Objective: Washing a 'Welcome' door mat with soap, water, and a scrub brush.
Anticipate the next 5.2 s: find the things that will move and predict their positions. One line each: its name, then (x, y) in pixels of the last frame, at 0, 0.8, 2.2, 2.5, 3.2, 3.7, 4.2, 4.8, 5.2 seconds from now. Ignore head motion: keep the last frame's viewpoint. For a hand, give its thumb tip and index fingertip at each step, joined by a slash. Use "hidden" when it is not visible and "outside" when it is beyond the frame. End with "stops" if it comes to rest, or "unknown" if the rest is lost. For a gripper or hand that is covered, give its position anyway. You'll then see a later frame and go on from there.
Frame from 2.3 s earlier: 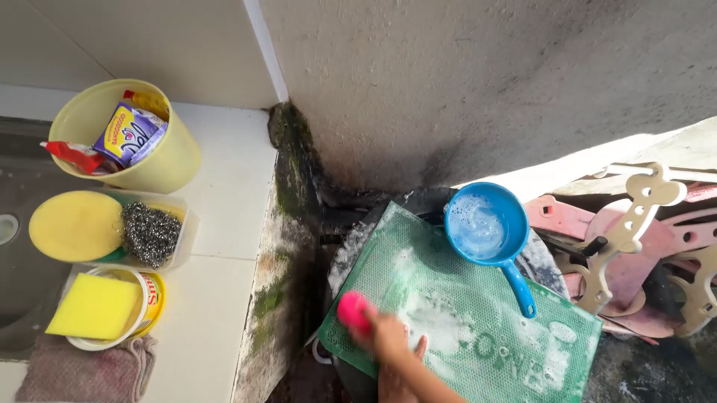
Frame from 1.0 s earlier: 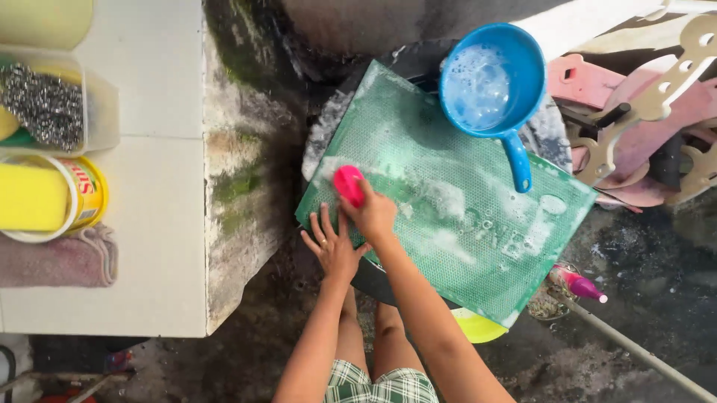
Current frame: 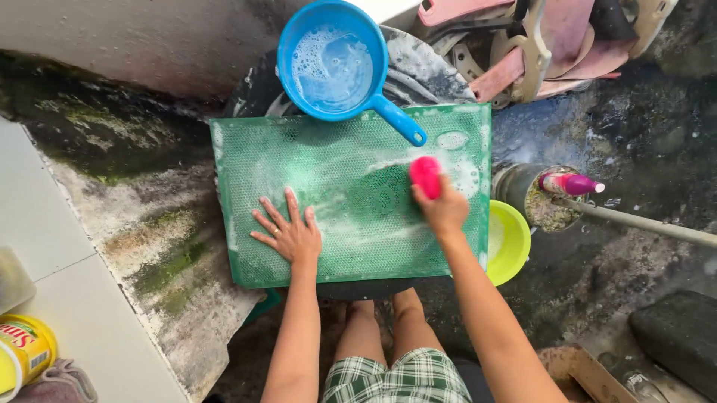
green Welcome door mat: (353, 196) (341, 203) (331, 205) (335, 194) (321, 209) (321, 209) (321, 209) (334, 194) (345, 198)
pink scrub brush: (426, 178) (378, 218) (399, 272) (387, 268) (315, 277) (316, 272) (294, 249) (318, 240) (338, 247)
blue plastic water dipper: (334, 64) (334, 64) (334, 64) (334, 64) (334, 64) (305, 118) (250, 188) (329, 90) (325, 87)
left hand: (310, 210)/(288, 190) (357, 200)/(347, 174) (278, 242)/(255, 225) (278, 239)/(257, 221) (289, 221)/(278, 209) (315, 247)/(268, 228) (296, 230)/(259, 229) (333, 247)/(292, 227) (332, 270)/(311, 252)
right hand: (400, 194)/(420, 182) (383, 205)/(396, 184) (348, 270)/(360, 255) (373, 280)/(383, 262) (324, 207)/(334, 182) (333, 172)/(343, 164) (292, 229)/(302, 224) (355, 161)/(371, 141) (348, 266)/(350, 246)

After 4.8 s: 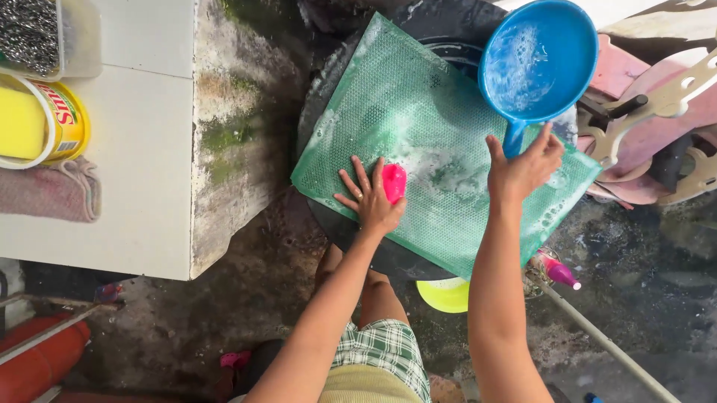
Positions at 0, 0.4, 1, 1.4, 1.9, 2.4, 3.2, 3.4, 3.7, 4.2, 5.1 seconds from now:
green Welcome door mat: (439, 157) (448, 168) (461, 165) (448, 161) (446, 148) (444, 142) (441, 154) (436, 159) (436, 153) (440, 156) (438, 167)
pink scrub brush: (393, 185) (404, 203) (418, 141) (354, 153) (358, 186) (372, 202) (342, 204) (359, 117) (351, 90) (326, 153) (369, 199)
left hand: (404, 201)/(380, 158) (392, 219)/(381, 191) (369, 249)/(368, 220) (390, 252)/(380, 224) (394, 249)/(381, 223) (410, 258)/(395, 227) (312, 185)/(285, 172) (310, 190)/(286, 176) (299, 185)/(280, 171) (298, 184)/(275, 165) (364, 170)/(369, 145)
right hand: (496, 145)/(529, 138) (403, 225)/(418, 210) (393, 177)/(407, 158) (355, 176)/(365, 153) (361, 206)/(362, 179) (367, 211)/(364, 185) (343, 213)/(348, 189) (342, 158)/(358, 142) (323, 140)/(340, 120) (318, 157)/(334, 140) (364, 204)/(390, 195)

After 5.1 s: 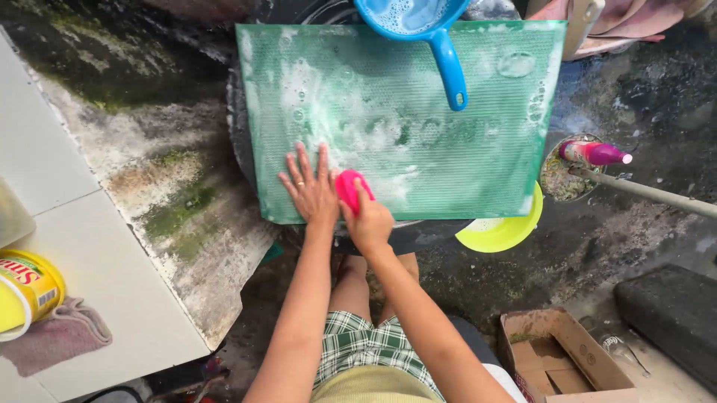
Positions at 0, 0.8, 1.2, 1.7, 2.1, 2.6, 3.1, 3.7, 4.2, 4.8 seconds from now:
green Welcome door mat: (398, 123) (363, 116) (348, 111) (356, 116) (353, 102) (357, 111) (354, 109) (363, 108) (366, 107) (362, 102)
pink scrub brush: (353, 191) (380, 119) (376, 193) (473, 175) (476, 106) (476, 190) (495, 86) (495, 123) (474, 148) (374, 156)
left hand: (332, 168)/(321, 144) (338, 148)/(320, 123) (325, 145)/(309, 117) (385, 155)/(381, 127) (439, 152)/(446, 123) (444, 147)/(446, 119) (444, 147)/(446, 117) (451, 144)/(447, 109) (453, 139)/(447, 107) (348, 166)/(339, 138)
right hand: (350, 199)/(369, 176) (379, 131)/(397, 113) (363, 200)/(376, 174) (438, 187)/(458, 171) (455, 143)/(482, 128) (464, 167)/(488, 155) (480, 97)/(507, 81) (481, 101)/(506, 85) (464, 144)/(486, 124) (384, 167)/(408, 147)

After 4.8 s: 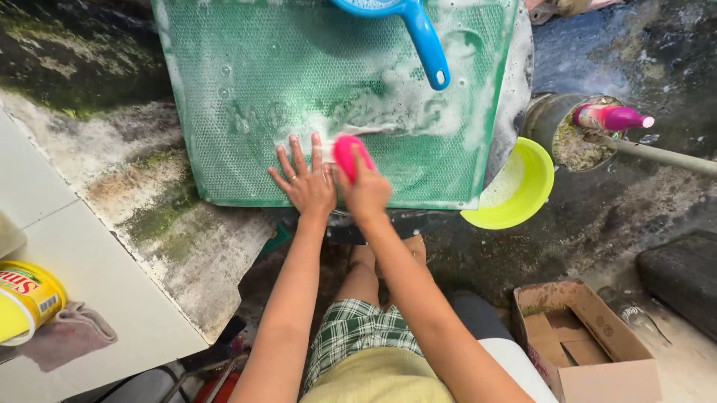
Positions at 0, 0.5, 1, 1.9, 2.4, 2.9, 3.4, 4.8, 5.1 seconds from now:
green Welcome door mat: (336, 103) (337, 114) (338, 134) (334, 124) (341, 142) (347, 147) (345, 124) (341, 142) (345, 136)
pink scrub brush: (351, 159) (403, 187) (400, 205) (366, 116) (413, 173) (432, 204) (460, 197) (480, 48) (499, 193)
left hand: (326, 170)/(313, 142) (320, 164)/(306, 135) (316, 154)/(299, 128) (319, 153)/(301, 125) (394, 146)/(392, 114) (397, 146)/(393, 113) (428, 128)/(421, 94) (442, 133)/(443, 101) (448, 151)/(447, 118)
right hand: (362, 170)/(386, 149) (393, 195)/(414, 180) (387, 204)/(409, 187) (352, 129)/(374, 109) (398, 187)/(423, 171) (417, 191)/(443, 174) (445, 202)/(470, 186) (465, 64)/(492, 43) (488, 196)/(510, 186)

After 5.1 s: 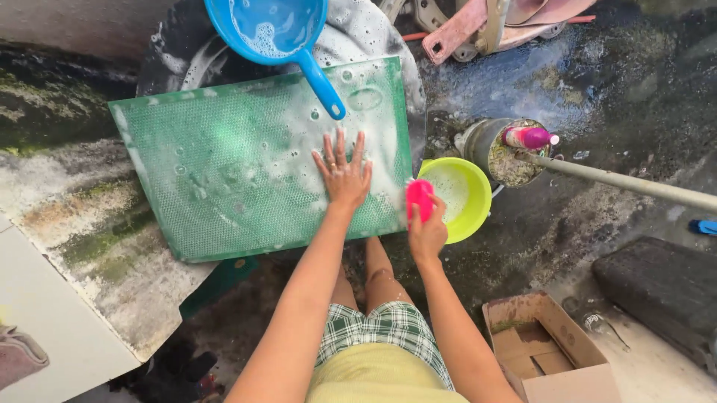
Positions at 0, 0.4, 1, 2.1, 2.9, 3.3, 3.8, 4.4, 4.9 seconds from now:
green Welcome door mat: (271, 159) (285, 168) (331, 293) outside (409, 388) (436, 364) (314, 356) (262, 207) (280, 140)
pink scrub brush: (420, 201) (417, 239) (428, 380) outside outside outside (361, 401) (409, 168) (412, 53)
left hand: (370, 167)/(362, 137) (369, 243)/(374, 214) (378, 346)/(390, 336) outside outside/(399, 401) (388, 383)/(388, 368) (287, 347)/(278, 316) (247, 171)/(210, 150) (328, 175)/(296, 144)
right hand: (410, 205)/(429, 195) (403, 227)/(408, 227) (438, 351)/(433, 345) (430, 401)/(428, 395) (419, 375)/(413, 379) outside (343, 369)/(356, 360) (390, 161)/(392, 156) (396, 60)/(405, 60)

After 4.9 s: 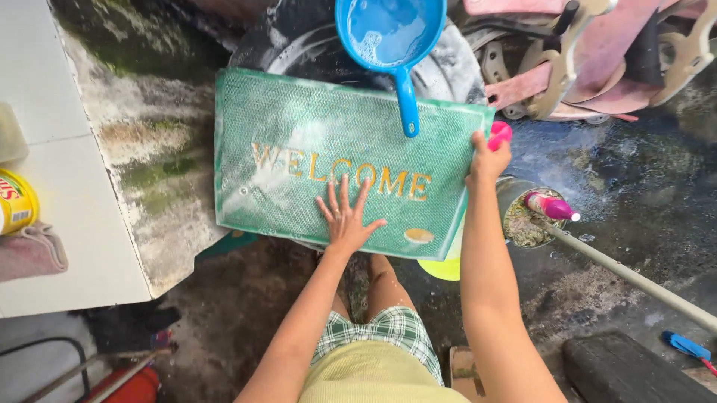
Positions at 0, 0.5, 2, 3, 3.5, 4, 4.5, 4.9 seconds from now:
green Welcome door mat: (347, 166) (344, 159) (341, 152) (336, 140) (337, 138) (335, 154) (337, 197) (346, 233)
pink scrub brush: (499, 137) (371, 174) (357, 169) (314, 156) (315, 155) (278, 72) (282, 60) (282, 60)
left hand: (381, 212)/(364, 177) (372, 214)/(357, 182) (304, 154)/(293, 128) (289, 130)/(284, 109) (292, 126)/(289, 124) (298, 167)/(288, 140) (300, 208)/(296, 182) (307, 231)/(309, 207)
right hand: (478, 133)/(485, 135) (382, 176)/(392, 178) (376, 121)/(392, 111) (305, 171)/(314, 148) (305, 165)/(313, 144) (281, 96)/(283, 64) (375, 189)/(399, 177) (431, 278)/(439, 272)

